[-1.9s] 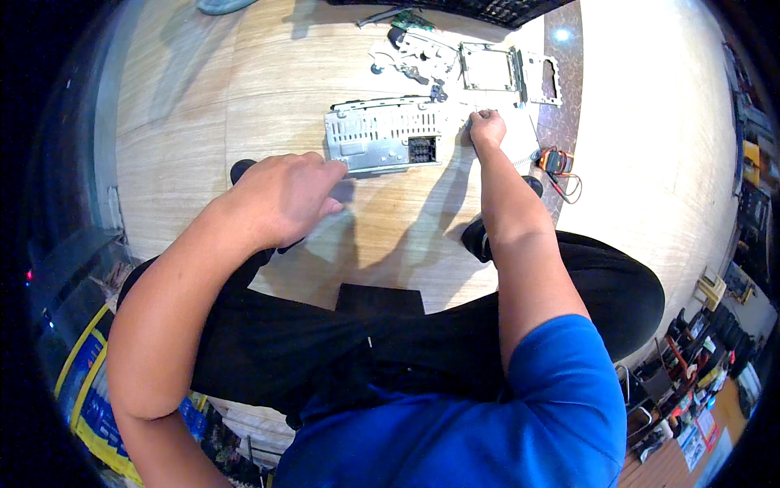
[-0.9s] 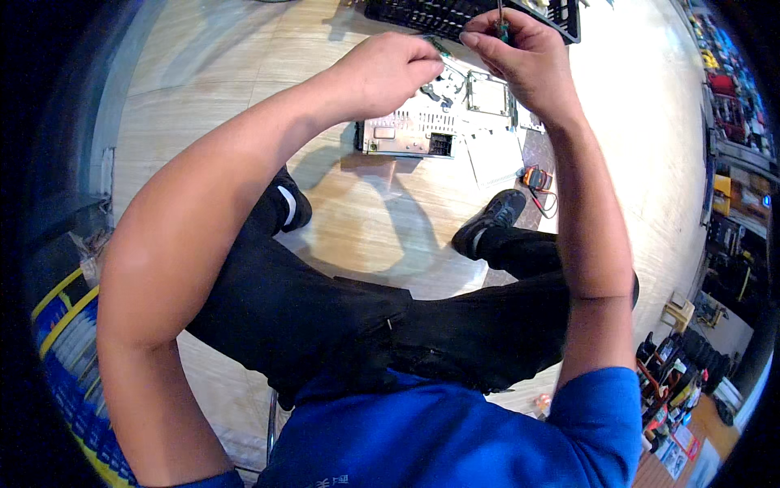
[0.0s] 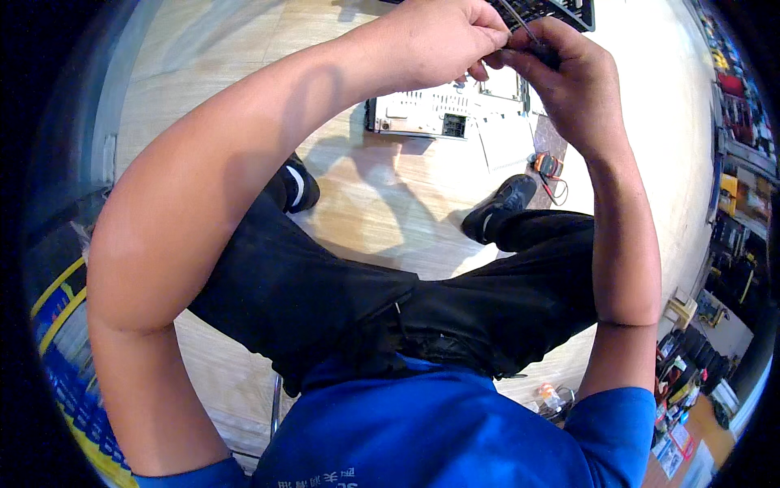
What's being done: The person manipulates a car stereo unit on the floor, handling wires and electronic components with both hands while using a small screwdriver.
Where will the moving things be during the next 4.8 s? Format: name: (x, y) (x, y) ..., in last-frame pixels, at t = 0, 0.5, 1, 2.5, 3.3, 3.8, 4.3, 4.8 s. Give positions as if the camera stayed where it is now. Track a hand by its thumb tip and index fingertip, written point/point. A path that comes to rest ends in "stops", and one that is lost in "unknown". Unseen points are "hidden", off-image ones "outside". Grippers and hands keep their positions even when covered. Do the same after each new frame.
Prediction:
small screwdriver with dark green handle: (534, 40) (542, 44) (543, 51) (508, 45) (476, 114) stops
left hand: (511, 39)/(507, 55) (507, 44)/(505, 58) (503, 40)/(504, 51) (477, 27)/(471, 40) (462, 31)/(454, 33) (465, 36)/(456, 36) (463, 43)/(455, 42) (461, 45)/(454, 46)
right hand: (511, 57)/(511, 45) (510, 55)/(517, 42) (512, 54)/(514, 36) (498, 63)/(504, 64) (477, 119)/(484, 119) stops

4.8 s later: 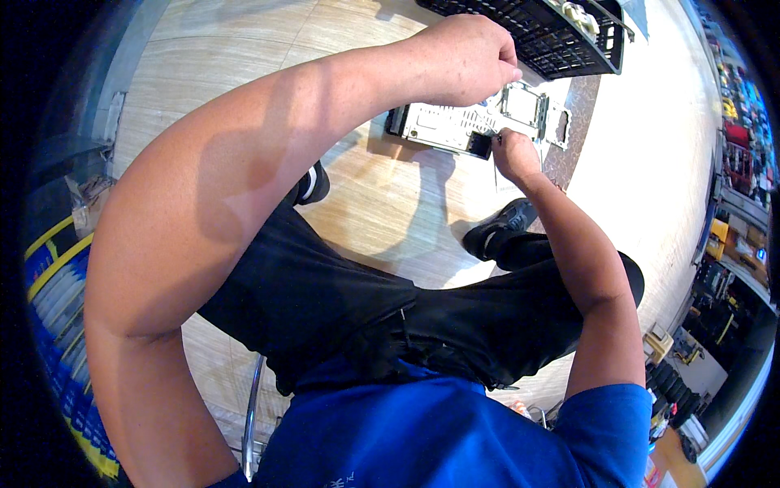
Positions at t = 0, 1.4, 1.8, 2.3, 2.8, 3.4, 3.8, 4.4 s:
small screwdriver with dark green handle: (495, 135) (514, 145) stops
left hand: (512, 72)/(504, 71) (435, 133)/(429, 114) stops
right hand: (495, 139)/(501, 143) (523, 153)/(519, 146) (521, 151)/(522, 152) stops

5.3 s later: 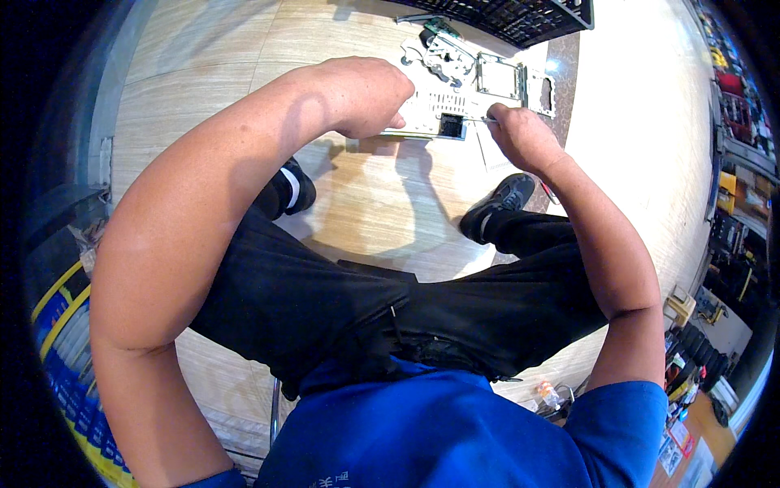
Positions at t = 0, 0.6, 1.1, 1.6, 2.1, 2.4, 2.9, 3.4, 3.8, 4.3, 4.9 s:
small screwdriver with dark green handle: (489, 120) (489, 121) (488, 120) (489, 118) (488, 119) (487, 119) (488, 119) (487, 117) (486, 116) (487, 113) (479, 104)
left hand: (397, 122)/(386, 107) (398, 123)/(388, 107) (397, 122)/(388, 107) (397, 125)/(388, 106) (397, 125)/(388, 107) (395, 125)/(387, 106) (396, 123)/(389, 106) (396, 126)/(389, 106) (398, 124)/(387, 108) (389, 119)/(389, 100) (433, 129)/(435, 108)
right hand: (491, 123)/(496, 121) (490, 124)/(498, 124) (490, 122)/(498, 123) (491, 121)/(501, 122) (492, 122)/(501, 123) (491, 123)/(500, 123) (490, 122)/(501, 124) (488, 120)/(499, 121) (488, 119)/(497, 120) (488, 116)/(494, 116) (480, 112)/(487, 112)

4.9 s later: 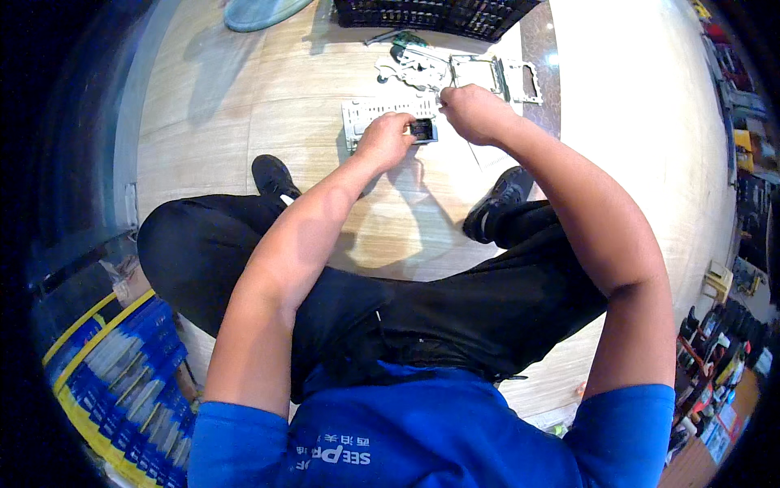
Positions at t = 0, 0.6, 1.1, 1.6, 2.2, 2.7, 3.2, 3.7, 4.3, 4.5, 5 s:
small screwdriver with dark green handle: (444, 104) (445, 105) (444, 107) (450, 91) (457, 64) (450, 62) (448, 63) (448, 66) (449, 97) (452, 122) (452, 118)
left hand: (412, 137)/(411, 118) (426, 121)/(422, 107) (429, 121)/(428, 109) (428, 116)/(426, 111) (438, 91)/(443, 96) (436, 90)/(442, 101) (436, 86)/(440, 99) (438, 90)/(438, 107) (404, 127)/(394, 90) (397, 149)/(393, 94) (401, 148)/(399, 94)
right hand: (445, 111)/(455, 110) (447, 109)/(455, 107) (454, 110)/(456, 105) (464, 103)/(462, 100) (455, 89)/(458, 88) (448, 81)/(442, 77) (448, 90)/(447, 89) (444, 95)/(446, 91) (448, 104)/(454, 105) (453, 125)/(458, 123) (453, 121)/(459, 120)

